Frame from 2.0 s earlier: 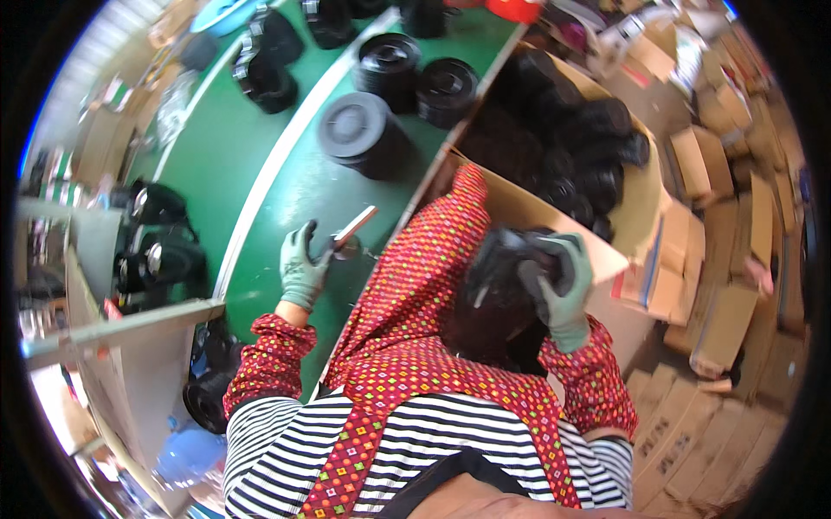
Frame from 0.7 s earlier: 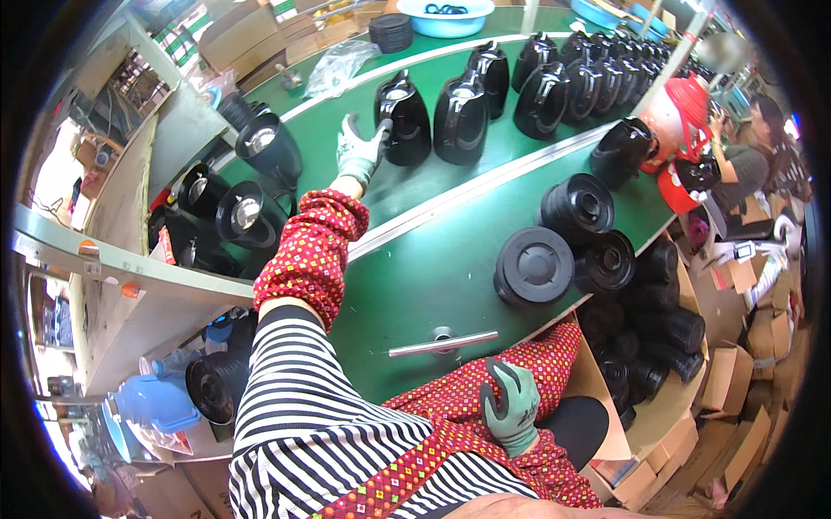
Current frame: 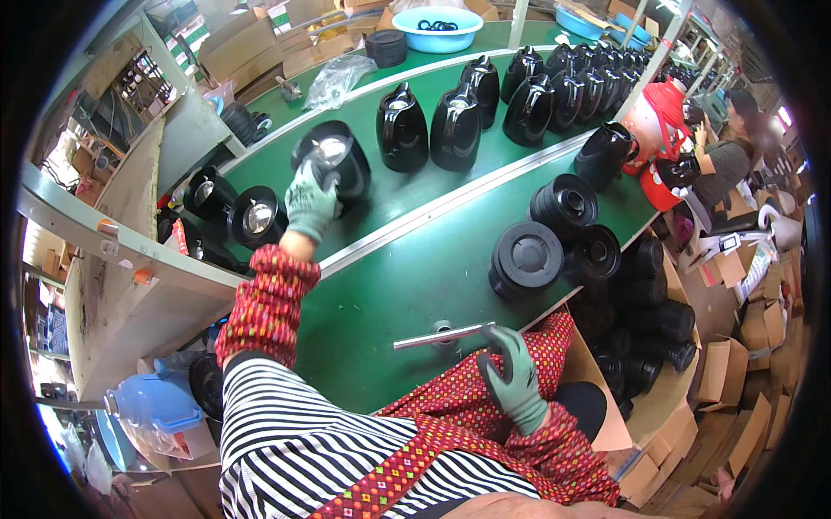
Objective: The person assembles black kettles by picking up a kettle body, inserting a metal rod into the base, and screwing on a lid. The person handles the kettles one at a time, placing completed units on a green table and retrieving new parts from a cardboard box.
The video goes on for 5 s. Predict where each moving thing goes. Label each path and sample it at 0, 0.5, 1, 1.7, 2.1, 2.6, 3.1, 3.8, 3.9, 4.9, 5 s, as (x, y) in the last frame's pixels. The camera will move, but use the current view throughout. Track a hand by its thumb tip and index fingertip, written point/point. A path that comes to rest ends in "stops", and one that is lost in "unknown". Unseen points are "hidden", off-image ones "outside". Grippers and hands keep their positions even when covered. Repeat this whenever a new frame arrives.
black kettle: (332, 162) (476, 343) (478, 418) (422, 352) (488, 392) (527, 426) (551, 433) (556, 430) (559, 429) (542, 467) (541, 462)
round black screw-on base: (528, 254) (528, 254) (528, 254) (523, 249) (548, 399) (585, 448) (604, 455) (606, 455) (609, 443) (581, 471) (580, 475)
left hand: (333, 178)/(318, 157) (421, 379)/(445, 363) (448, 401)/(493, 346) (403, 345)/(442, 317) (444, 364)/(483, 351) (487, 372)/(520, 376) (505, 383)/(530, 362) (492, 389)/(492, 354) (497, 394)/(502, 355) (495, 419)/(527, 414) (499, 411)/(523, 386)
right hand: (476, 362)/(489, 330) (503, 338)/(481, 308) (547, 422)/(512, 380) (504, 270)/(525, 218) (532, 425)/(568, 351) (543, 481)/(597, 407) (555, 485)/(616, 419) (596, 455)/(628, 405) (612, 437)/(619, 391) (616, 438)/(580, 398) (622, 444)/(585, 399)

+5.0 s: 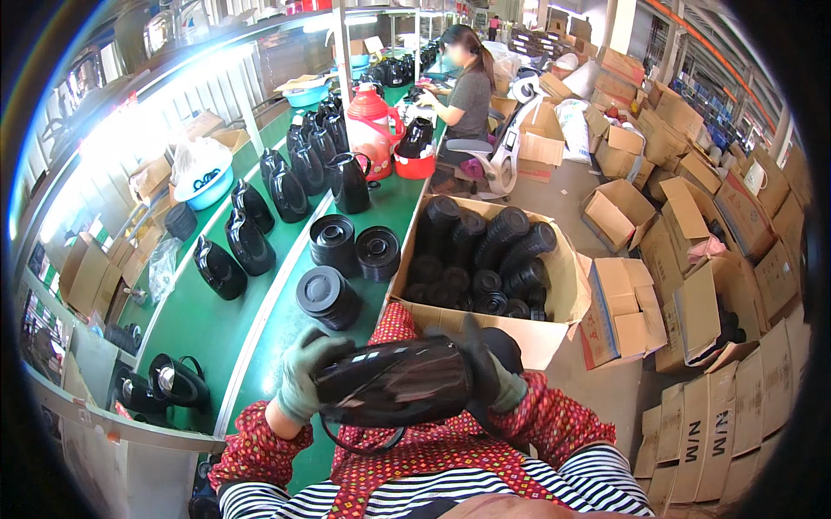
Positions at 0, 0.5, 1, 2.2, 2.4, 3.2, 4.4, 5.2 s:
black kettle: (393, 383) (385, 390) (373, 364) (393, 366) (397, 369) (406, 373) (422, 376) (436, 389)
round black screw-on base: (470, 372) (473, 369) hidden hidden hidden hidden hidden (432, 355)
left hand: (356, 382)/(351, 353) (336, 387)/(326, 357) (311, 364)/(309, 347) (356, 342)/(353, 328) (375, 357)/(373, 320) (407, 409)/(417, 368) (436, 415)/(421, 341) (296, 409)/(292, 380)
right hand: (469, 323)/(421, 328) (432, 335)/(411, 335) (400, 359)/(392, 316) (440, 360)/(445, 321) (403, 397)/(380, 346) (425, 410)/(407, 364) (443, 303)/(432, 304) (449, 340)/(447, 349)

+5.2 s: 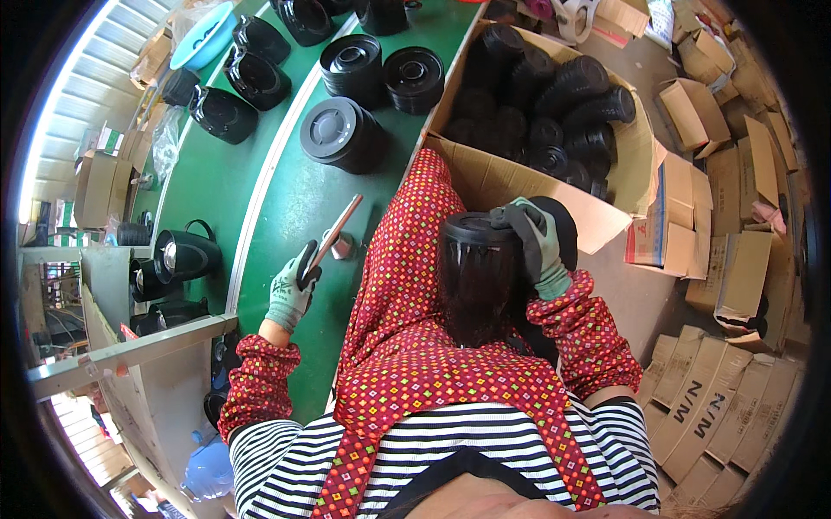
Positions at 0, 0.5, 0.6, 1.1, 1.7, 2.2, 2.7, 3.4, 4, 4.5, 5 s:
black kettle: (478, 279) (493, 249) (493, 249) (493, 249) (493, 249) (493, 249) (493, 249) (497, 248) (488, 207) (273, 210) (212, 149)
metal T-handle wrench: (334, 239) (418, 152) (458, 136) (505, 175) (495, 188) (494, 192) (475, 205) (411, 168) (370, 215) stops
round black screw-on base: (480, 230) (488, 201) (488, 201) (488, 201) (488, 201) (488, 201) (488, 201) (498, 204) hidden hidden hidden
left hand: (313, 273)/(308, 240) (345, 208)/(360, 170) (400, 206)/(416, 162) (565, 235)/(567, 216) (501, 259)/(499, 265) (552, 250)/(549, 192) (434, 232)/(462, 184) (380, 193)/(376, 183) (383, 273)/(358, 205) (254, 253)/(262, 244) (212, 148)/(214, 159)
right hand: (505, 211)/(501, 221) (492, 184)/(488, 128) (480, 177)/(462, 123) (475, 203)/(467, 190) (465, 210)/(455, 191) (461, 216)/(458, 178) (482, 224)/(497, 183) (504, 270)/(510, 206) (542, 147)/(495, 142) (382, 185)/(379, 171) (375, 240)/(364, 212)

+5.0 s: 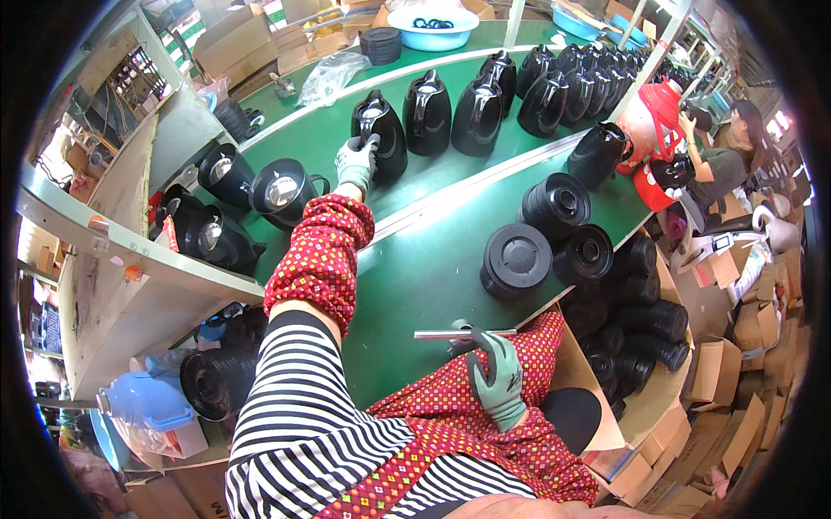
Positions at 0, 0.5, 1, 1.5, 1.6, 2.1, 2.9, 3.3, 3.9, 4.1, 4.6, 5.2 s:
black kettle: (286, 192) (289, 196) (419, 269) (535, 399) (530, 420) (433, 367) (495, 394) (536, 425) (554, 450) (561, 454) (547, 464) (555, 453)
round black screw-on base: (518, 256) (518, 256) (518, 256) (518, 256) (518, 256) (517, 259) (549, 406) (584, 436) (581, 458) (576, 454) (572, 481) (584, 468)
left hand: (379, 136)/(368, 144) (306, 211)/(274, 191) (397, 314)/(393, 296) (436, 338)/(444, 299) (461, 381)/(486, 345) (433, 350)/(455, 322) (467, 357)/(495, 351) (490, 399)/(507, 338) (500, 424)/(514, 324) (517, 427)/(540, 342) (498, 403)/(533, 374) (505, 423)/(536, 393)
right hand: (468, 359)/(478, 333) (467, 358)/(474, 335) (485, 325)/(501, 280) (575, 412)/(558, 383) (572, 416)/(553, 383) (481, 292)/(512, 238) (523, 438)/(567, 361) (575, 450)/(583, 392) (599, 443)/(589, 393) (597, 438)/(597, 394) (525, 487)/(600, 438) (526, 495)/(600, 437)

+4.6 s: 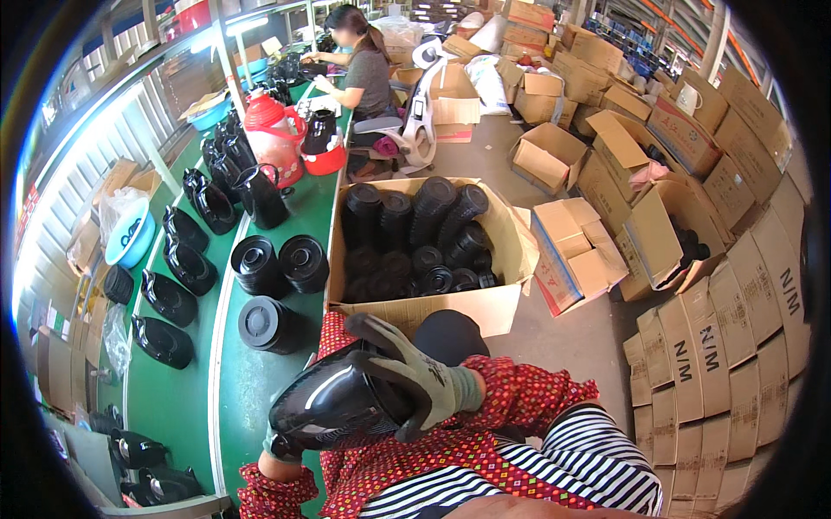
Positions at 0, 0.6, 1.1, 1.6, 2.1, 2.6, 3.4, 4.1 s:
black kettle: (344, 400) (352, 387) (329, 376) (339, 385) (354, 375) (361, 371) (360, 361) (419, 398)
round black screw-on base: (393, 385) (388, 369) (388, 346) hidden hidden hidden hidden (402, 363)
left hand: (336, 399)/(324, 362) (355, 403)/(350, 366) (303, 388)/(297, 354) (320, 376)/(304, 324) (358, 422)/(352, 369) (359, 410)/(359, 373) (370, 396)/(337, 345) (304, 411)/(287, 377)
right hand: (392, 423)/(357, 346) (408, 425)/(357, 345) (387, 345)/(371, 309) (369, 411)/(328, 357) (397, 404)/(354, 370) (379, 405)/(358, 368) (408, 376)/(401, 332) (390, 370)/(398, 349)

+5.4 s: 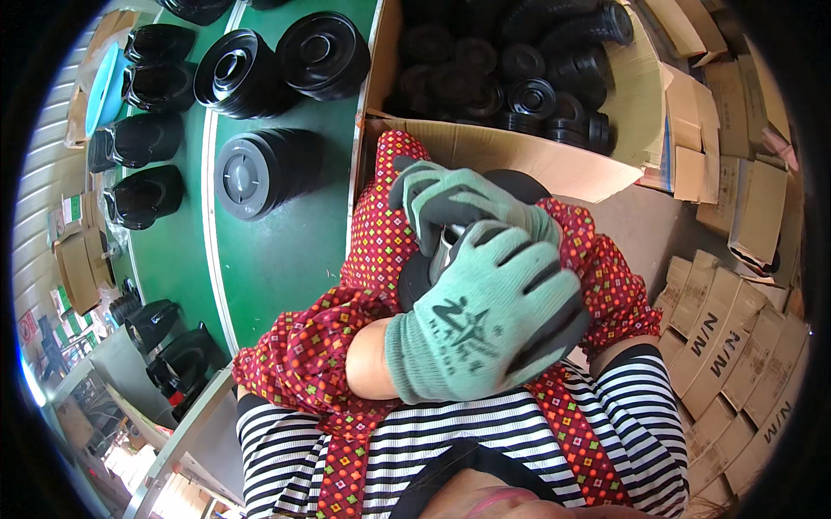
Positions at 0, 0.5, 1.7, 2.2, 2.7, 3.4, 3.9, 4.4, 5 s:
black kettle: (435, 279) (435, 279) (468, 306) (498, 209) (326, 299) (171, 295) (150, 232) (146, 238) (146, 238)
black kettle: (153, 320) (153, 320) (153, 320) (153, 320) (153, 320) (153, 320) (153, 320) (143, 309) (182, 341)
metal T-handle wrench: (452, 241) (443, 224) (327, 218) (289, 271) (287, 284) stops
round black screw-on base: (428, 266) (428, 266) (469, 257) hidden hidden hidden hidden hidden hidden
left hand: (549, 340)/(569, 290) (442, 276)/(452, 190) (313, 244)/(305, 239) (316, 290)/(272, 270) (312, 360)/(290, 319) (184, 310)/(192, 296) (160, 237)/(159, 248) (152, 286)/(147, 303) (233, 337)/(211, 335)
right hand: (438, 245)/(420, 220) (465, 263)/(464, 211) (485, 296)/(490, 234) (531, 189)/(485, 152) (388, 214)/(341, 218) (346, 251)/(337, 232) (358, 287)/(337, 266) (357, 286)/(338, 267) (224, 286)/(252, 249)

